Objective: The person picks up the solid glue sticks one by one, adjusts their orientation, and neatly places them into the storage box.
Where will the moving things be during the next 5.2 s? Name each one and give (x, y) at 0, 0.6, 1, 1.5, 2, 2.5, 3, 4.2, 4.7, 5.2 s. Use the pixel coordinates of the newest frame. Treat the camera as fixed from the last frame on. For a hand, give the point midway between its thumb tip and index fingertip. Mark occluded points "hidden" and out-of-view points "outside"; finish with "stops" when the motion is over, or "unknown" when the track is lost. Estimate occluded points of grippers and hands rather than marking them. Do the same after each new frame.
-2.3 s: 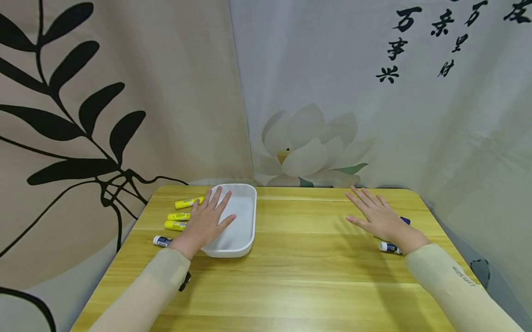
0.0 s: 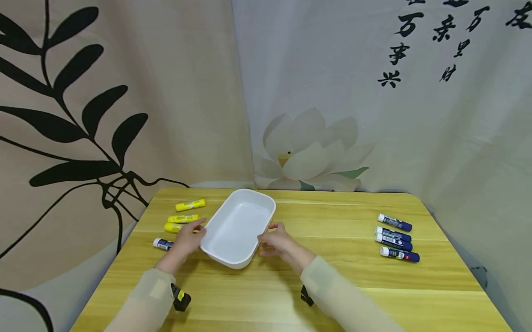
white plastic storage box: (239, 229) (237, 229) (236, 229) (249, 223) (278, 218) (299, 219) stops
left hand: (201, 224) (205, 252) (205, 251) (205, 227) (231, 212) (253, 211) stops
right hand: (259, 229) (264, 195) (259, 195) (278, 200) (311, 209) (331, 213) (329, 212) (330, 214) (351, 215) (384, 253)

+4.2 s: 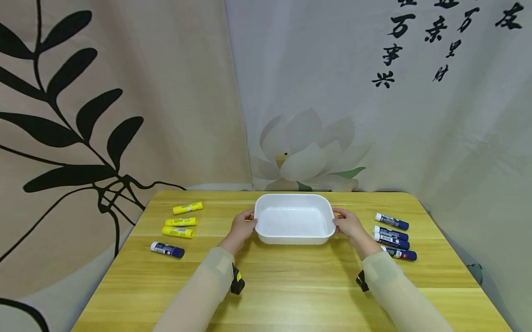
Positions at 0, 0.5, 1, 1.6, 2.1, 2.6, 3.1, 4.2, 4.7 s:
blue glue stick with white end: (398, 253) (398, 253) (395, 253) (393, 256) (378, 240) (355, 223) (334, 218) (282, 218) (269, 221)
right hand: (328, 214) (348, 214) (382, 252) (385, 255) (370, 240) (347, 221) (329, 210) (277, 212) (263, 216)

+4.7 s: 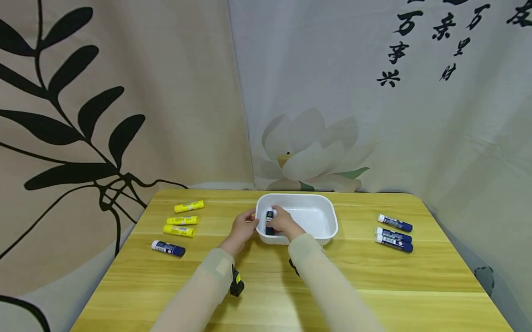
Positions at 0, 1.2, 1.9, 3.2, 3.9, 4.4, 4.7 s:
blue glue stick with white end: (394, 243) (394, 243) (394, 243) (390, 248) (370, 226) (341, 208) (315, 208)
right hand: (264, 216) (298, 208) (364, 232) (379, 244) (362, 224) (333, 205) (308, 202)

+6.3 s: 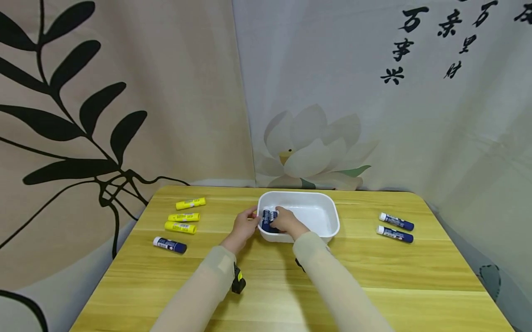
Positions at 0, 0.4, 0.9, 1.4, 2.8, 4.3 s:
blue glue stick with white end: (396, 234) (396, 234) (396, 234) (396, 234) (389, 230) (322, 211)
right hand: (268, 216) (273, 212) (299, 203) (343, 213) (378, 226) (317, 204)

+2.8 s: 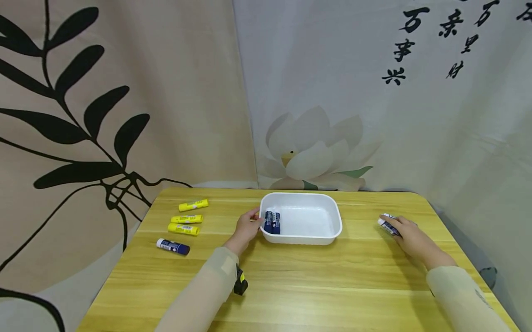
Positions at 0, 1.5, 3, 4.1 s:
blue glue stick with white end: (391, 230) (324, 212) (284, 222) (285, 221)
right hand: (381, 226) (319, 205) (277, 217) (312, 207)

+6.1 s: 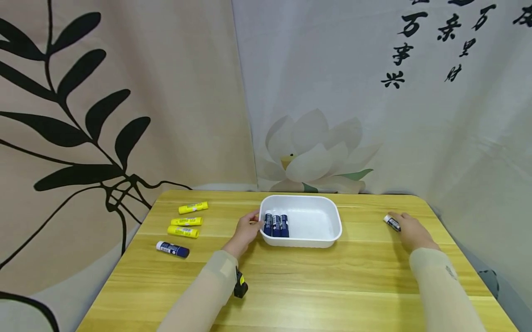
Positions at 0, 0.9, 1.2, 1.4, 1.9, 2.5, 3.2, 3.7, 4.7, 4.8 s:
blue glue stick with white end: (396, 226) (367, 214) (351, 214) (331, 215) (302, 221) (293, 224) stops
left hand: (256, 215) (257, 215) (257, 215) (257, 215) (257, 215) (256, 215) (257, 215) (257, 215) (214, 216) (201, 219)
right hand: (388, 219) (362, 205) (346, 206) (327, 206) (295, 212) (286, 219) (292, 207) (327, 203) (334, 219) (334, 219)

